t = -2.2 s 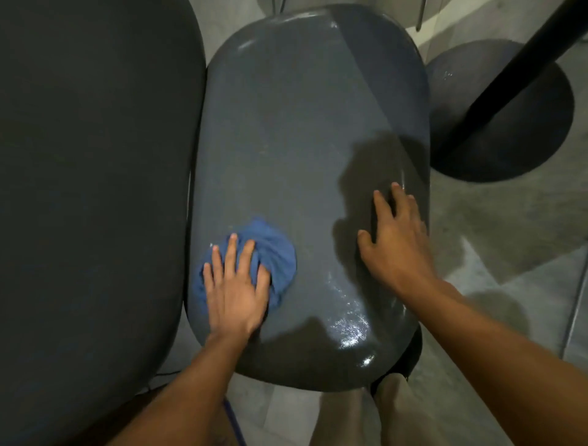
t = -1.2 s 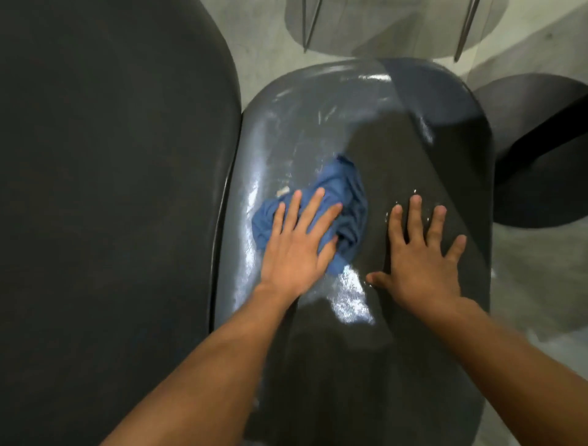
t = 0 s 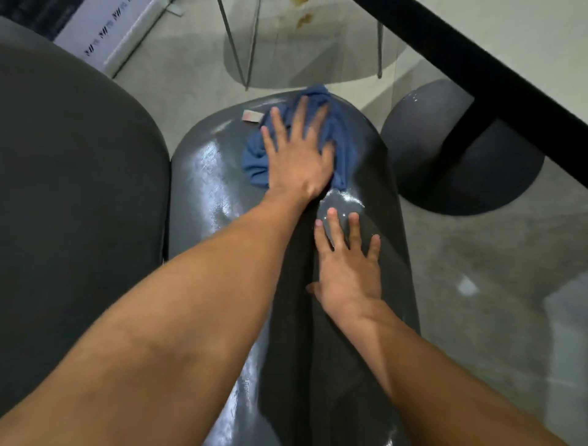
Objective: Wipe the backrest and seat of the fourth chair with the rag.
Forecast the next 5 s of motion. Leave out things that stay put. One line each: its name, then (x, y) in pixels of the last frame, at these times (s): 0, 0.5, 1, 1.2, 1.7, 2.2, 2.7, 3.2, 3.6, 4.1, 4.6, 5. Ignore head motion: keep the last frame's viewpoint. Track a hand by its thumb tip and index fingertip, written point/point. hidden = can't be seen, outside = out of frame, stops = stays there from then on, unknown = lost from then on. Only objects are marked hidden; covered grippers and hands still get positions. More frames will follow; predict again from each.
blue rag: (300, 141) (277, 213) (279, 294) (300, 262) (273, 369) (361, 404) (345, 381) (229, 318) (233, 341) (244, 246) (246, 202) (236, 151)
left hand: (327, 143)/(318, 108) (297, 214)/(281, 185) (292, 314)/(285, 280) (333, 270)/(316, 235) (290, 393)/(283, 349) outside/(395, 401) (385, 421)/(375, 369) (249, 313)/(229, 285) (238, 353)/(237, 318) (247, 264)/(247, 233) (255, 221)/(256, 188) (258, 152)/(242, 121)
right hand: (309, 274)/(319, 214) (371, 326)/(372, 283) (393, 349)/(389, 326) (409, 355)/(400, 330) (410, 371)/(405, 336) (423, 362)/(413, 334) (389, 354)/(387, 320) (307, 370)/(328, 302) (298, 318)/(315, 247) (282, 307)/(304, 227) (283, 303)/(303, 225) (286, 302)/(304, 224)

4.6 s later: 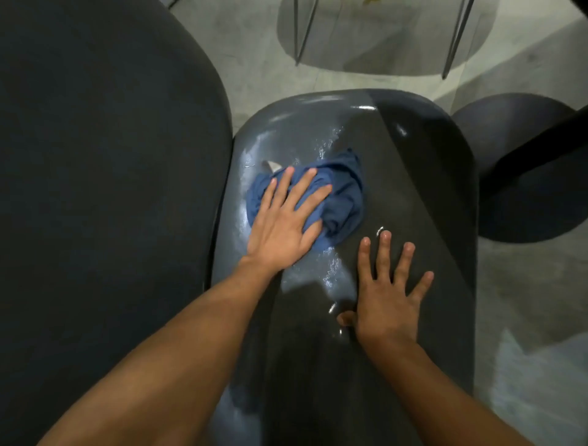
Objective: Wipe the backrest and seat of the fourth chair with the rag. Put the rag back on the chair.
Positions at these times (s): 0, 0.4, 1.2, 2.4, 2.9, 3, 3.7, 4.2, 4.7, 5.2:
blue rag: (310, 200) (309, 144) (297, 279) (349, 379) (407, 391) (390, 412) (338, 409) outside outside hidden
left hand: (316, 222)/(322, 187) (335, 150)/(322, 111) (311, 287)/(312, 252) (351, 402)/(361, 359) (432, 429)/(444, 384) outside/(408, 401) (308, 420)/(291, 375) outside/(323, 441) outside unknown
right hand: (334, 311)/(371, 237) (336, 310)/(374, 236) (356, 314)/(383, 255) (489, 411)/(478, 383) (493, 418)/(483, 390) (490, 419)/(481, 391) (360, 426)/(393, 369) outside outside unknown

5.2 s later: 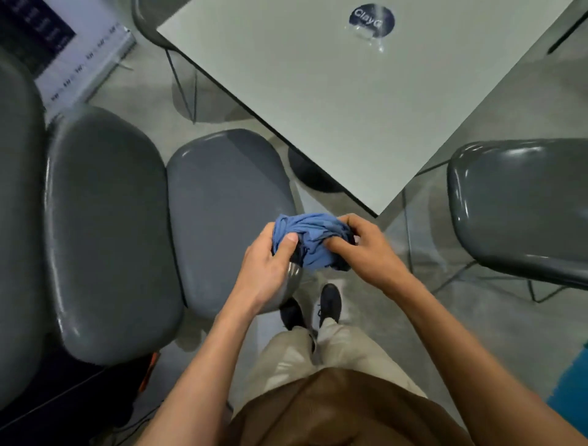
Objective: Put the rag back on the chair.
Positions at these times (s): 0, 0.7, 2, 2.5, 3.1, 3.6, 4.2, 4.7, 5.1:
blue rag: (312, 240) (389, 260) outside outside outside outside outside outside outside
left hand: (293, 231)/(296, 234) (376, 217)/(384, 220) outside outside outside outside outside outside outside
right hand: (325, 239)/(326, 233) (417, 247)/(412, 244) outside outside outside outside outside outside outside

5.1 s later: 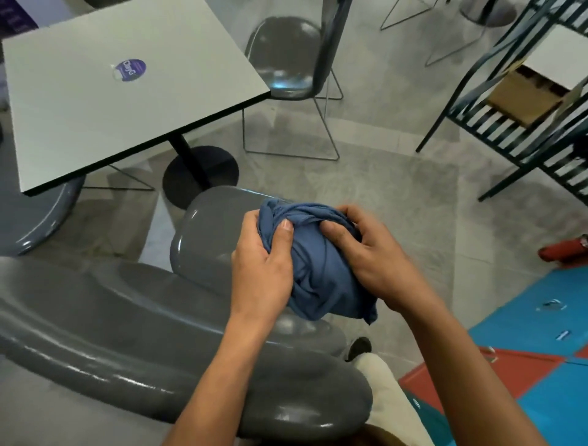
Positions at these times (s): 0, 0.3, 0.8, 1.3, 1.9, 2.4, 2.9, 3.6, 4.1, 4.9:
blue rag: (316, 259) (350, 238) (469, 199) (466, 131) (456, 38) outside outside outside outside outside
left hand: (284, 215)/(286, 215) (319, 200)/(316, 194) (440, 165)/(439, 160) (441, 104)/(444, 99) (439, 17)/(438, 15) outside outside outside outside outside
right hand: (323, 220)/(318, 217) (352, 197)/(345, 197) (467, 167)/(461, 167) (466, 106)/(461, 111) (462, 19)/(458, 22) outside outside outside outside outside

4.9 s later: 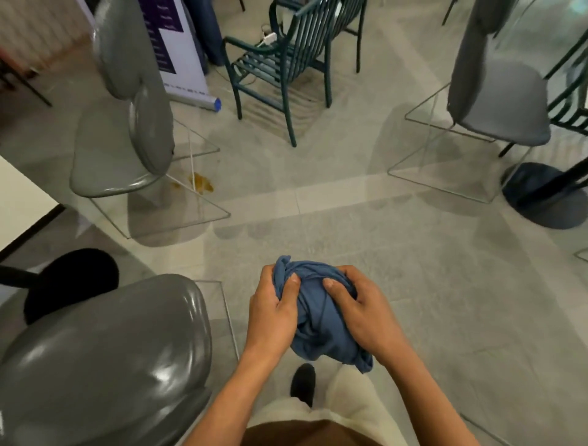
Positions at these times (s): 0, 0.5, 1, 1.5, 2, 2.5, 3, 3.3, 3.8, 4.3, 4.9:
blue rag: (320, 311) (343, 189) (321, 132) (260, 65) (223, 29) outside outside outside outside outside outside
left hand: (294, 274)/(293, 261) (311, 172)/(305, 164) (290, 122)/(283, 117) (234, 56)/(229, 52) (198, 24)/(197, 19) outside outside outside outside outside outside
right hand: (328, 279)/(322, 277) (337, 164)/(331, 166) (311, 113)/(307, 117) (254, 50)/(251, 53) (215, 20)/(212, 21) outside outside outside outside outside outside

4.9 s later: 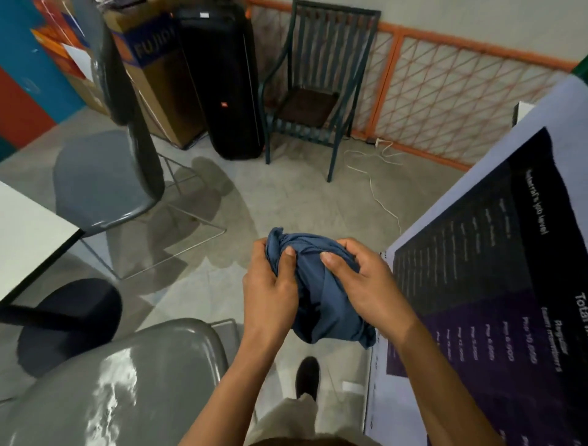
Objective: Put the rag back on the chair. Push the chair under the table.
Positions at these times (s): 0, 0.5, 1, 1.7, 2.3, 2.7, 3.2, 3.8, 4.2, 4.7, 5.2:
blue rag: (318, 286) (290, 214) (276, 132) (255, 71) (269, 50) (286, 52) (297, 81) (303, 117) stops
left hand: (289, 244)/(291, 243) (262, 174)/(264, 173) (253, 97)/(253, 97) (236, 39)/(236, 42) (256, 22)/(256, 20) (275, 26)/(274, 28) (292, 59)/(290, 62) (300, 98)/(298, 101) (302, 106)/(300, 105) (296, 83)/(293, 81) (280, 27)/(276, 22)
right hand: (326, 252)/(320, 252) (291, 180)/(288, 183) (275, 99)/(273, 104) (252, 43)/(251, 46) (269, 26)/(268, 29) (286, 28)/(285, 32) (301, 62)/(300, 66) (307, 102)/(307, 105) (310, 107)/(313, 109) (303, 87)/(311, 85) (285, 26)/(288, 24)

